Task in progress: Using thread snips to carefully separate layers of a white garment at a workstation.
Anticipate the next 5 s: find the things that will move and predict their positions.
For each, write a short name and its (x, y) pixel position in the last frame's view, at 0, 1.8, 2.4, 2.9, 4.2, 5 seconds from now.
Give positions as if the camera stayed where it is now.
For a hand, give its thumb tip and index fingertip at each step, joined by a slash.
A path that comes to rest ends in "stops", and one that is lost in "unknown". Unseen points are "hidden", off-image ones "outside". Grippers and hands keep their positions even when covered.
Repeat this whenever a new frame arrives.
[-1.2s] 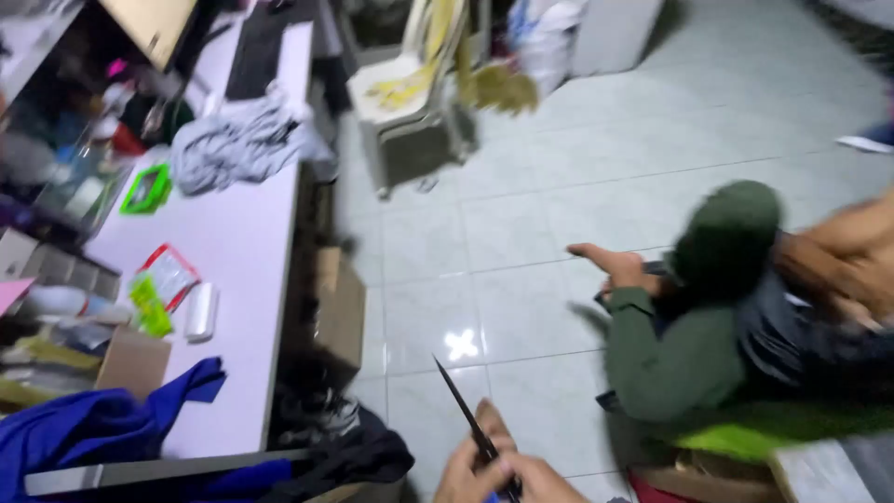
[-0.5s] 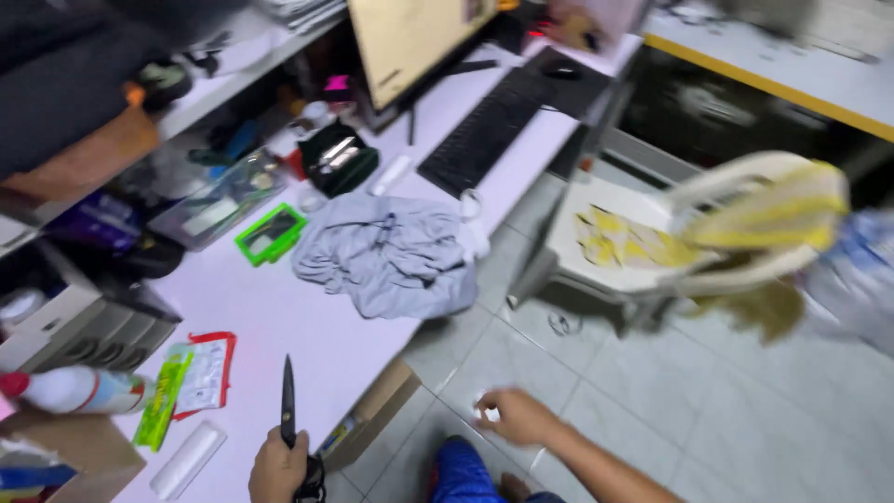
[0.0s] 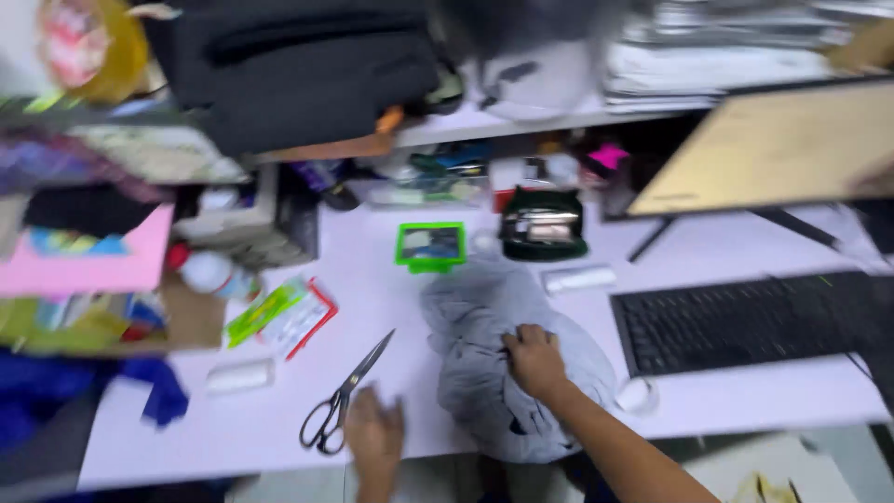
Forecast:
white garment: (510, 363) (536, 223) (543, 258) (515, 283) (537, 234) (541, 243)
left hand: (396, 398)/(368, 380) (583, 214)/(552, 244) (578, 308)/(557, 319) (509, 412)/(527, 436) (617, 243)/(604, 252) (554, 290)/(542, 285)
right hand: (509, 354)/(501, 337) (538, 260)/(526, 257) (515, 214)/(506, 217) (512, 214)/(510, 219) (425, 236)/(414, 220) (534, 203)/(525, 206)

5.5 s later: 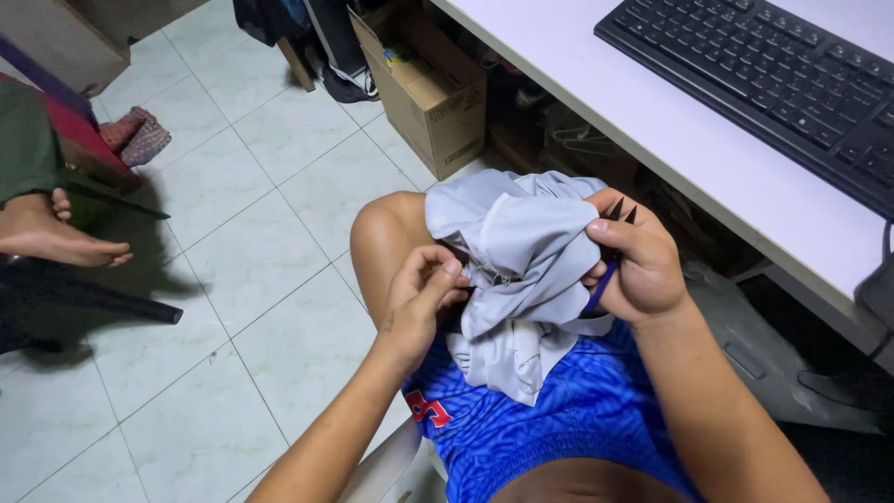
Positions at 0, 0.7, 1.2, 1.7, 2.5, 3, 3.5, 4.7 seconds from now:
white garment: (517, 272) (514, 264) (522, 264) (521, 255) stops
blue-handled thread snips: (612, 249) (603, 241) (627, 338) (571, 345) (579, 341) (583, 347) stops
left hand: (453, 263)/(455, 256) (494, 274)/(498, 275) (531, 306)/(538, 313) (537, 336)/(542, 316) (546, 343)/(559, 326) (549, 338)/(558, 329) (551, 340)/(567, 332) (545, 340)/(522, 364)
right hand: (589, 227)/(581, 220) (581, 218)/(566, 214) (616, 343)/(585, 307) (559, 350)/(559, 350) (566, 346)/(563, 354) (567, 354)/(567, 361) (564, 352)/(571, 372) (566, 356)/(575, 380)

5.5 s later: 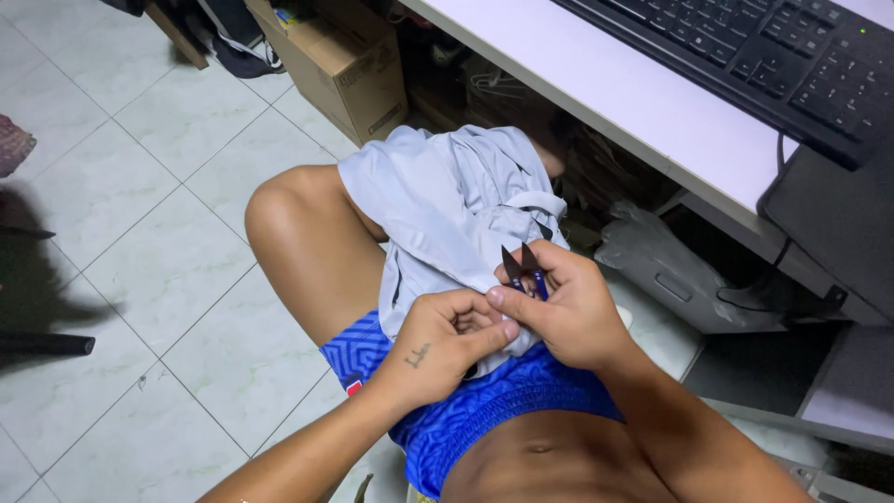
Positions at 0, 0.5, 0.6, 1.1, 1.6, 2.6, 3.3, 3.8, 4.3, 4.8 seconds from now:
blue-handled thread snips: (527, 278) (548, 310) (544, 306) (563, 353) (557, 346) (556, 359) (487, 307) (428, 279) stops
left hand: (513, 330)/(506, 327) (513, 320)/(505, 316) (523, 344)/(516, 333) (519, 335)/(513, 325) (517, 333)/(517, 321) (524, 335)/(527, 333) (504, 326)/(496, 328) (444, 292)/(440, 291) stops
right hand: (487, 292)/(497, 271) (541, 318)/(537, 340) (535, 314)/(532, 334) (549, 359)/(556, 377) (543, 360)/(543, 366) (536, 348)/(539, 364) (656, 248)/(628, 227) outside outside outside

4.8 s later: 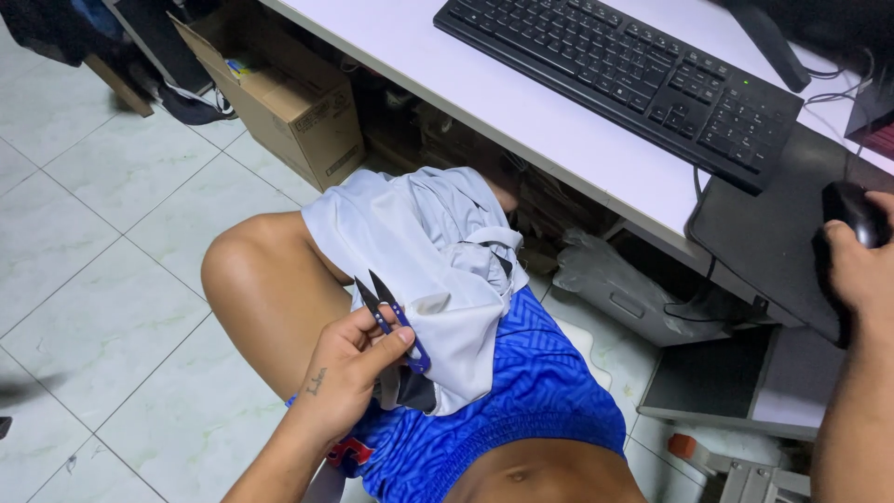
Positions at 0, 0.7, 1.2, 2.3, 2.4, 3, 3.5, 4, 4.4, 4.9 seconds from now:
white garment: (422, 277) (423, 266) (413, 266) (440, 266) stops
blue-handled thread snips: (391, 320) (400, 338) (414, 351) (508, 341) (507, 364) (513, 374) stops
black computer mouse: (854, 218) (862, 230) (827, 232) hidden hidden hidden hidden (815, 218) stops
left hand: (410, 331)/(404, 335) (422, 355)/(415, 357) (435, 365)/(428, 349) (469, 357)/(467, 356) (475, 362)/(478, 361) (486, 379)/(491, 358) (487, 379)/(495, 356) (487, 375)/(492, 366) (487, 369)/(486, 375) (482, 372)/(482, 373)
right hand: (834, 222)/(862, 193) (850, 259)/(870, 264) (825, 280)/(840, 260) (502, 349)/(487, 343) (496, 371)/(482, 370) (499, 379)/(490, 372) (500, 385)/(491, 380) (502, 382)/(495, 381) (503, 382)/(501, 373) (497, 385)/(497, 383)

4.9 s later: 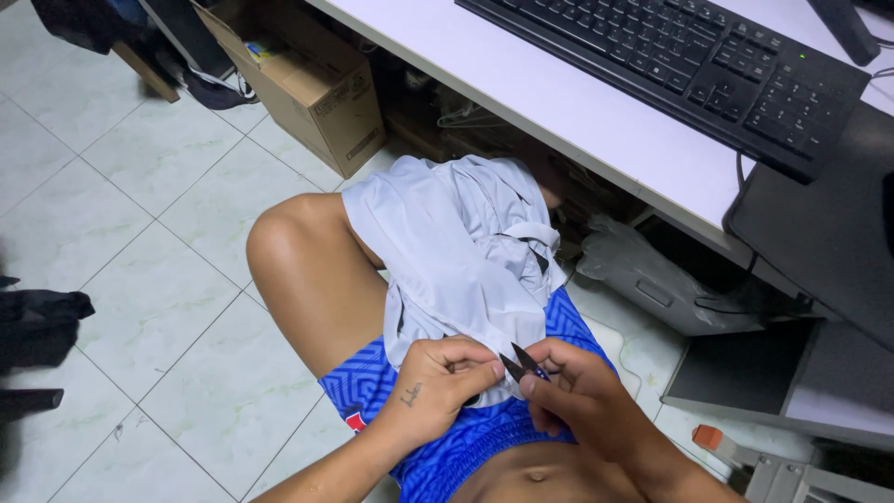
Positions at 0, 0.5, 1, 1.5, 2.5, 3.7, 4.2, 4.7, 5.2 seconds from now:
white garment: (455, 258) (457, 261) (457, 261) (462, 261) (462, 279) (428, 276) (461, 303) (361, 238) (371, 300)
blue-handled thread snips: (534, 370) (540, 339) (547, 373) (543, 383) (522, 233) (494, 398) (514, 398) (537, 397) (563, 397)
left hand: (504, 367)/(503, 369) (516, 388)/(518, 388) (508, 372)/(505, 371) (510, 375)/(513, 390) (509, 467)/(522, 476) (441, 386)/(448, 378) (432, 204)/(420, 220) (166, 75)/(175, 100) (370, 363)/(381, 360)
right hand: (519, 382)/(519, 380) (531, 333)/(538, 332) (538, 378)/(527, 378) (534, 389)/(524, 392) (481, 250)/(506, 219) (476, 421)/(475, 432) unknown

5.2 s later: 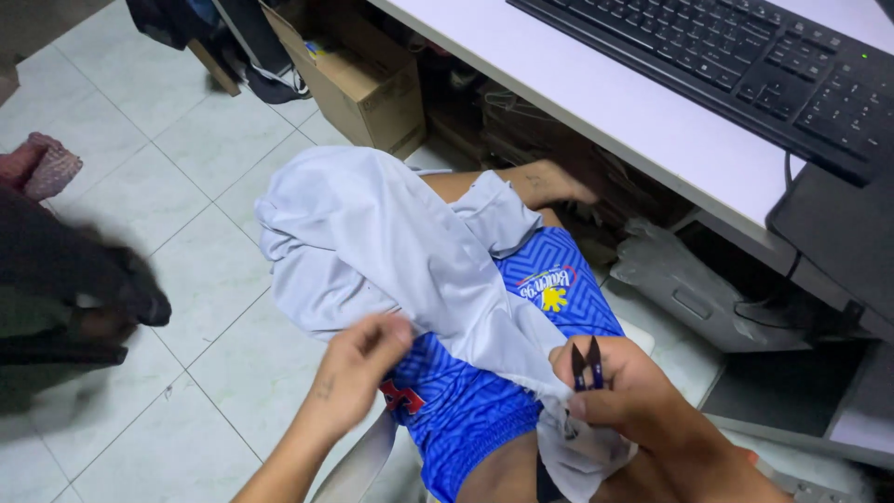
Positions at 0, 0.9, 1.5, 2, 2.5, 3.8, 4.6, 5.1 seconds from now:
white garment: (412, 272) (400, 253) (446, 249) (445, 275) (422, 292) (420, 274) stops
blue-handled thread snips: (588, 373) (546, 273) (615, 272) hidden hidden (555, 288) stops
left hand: (407, 333)/(416, 333) (468, 253)/(461, 250) (592, 379)/(596, 347) unknown
right hand: (567, 407)/(576, 393) (519, 286)/(519, 277) (608, 281)/(592, 281) (548, 262)/(516, 201) (402, 179)/(388, 137) (548, 294)/(546, 284) (545, 296)/(550, 289) (553, 292)/(552, 288)

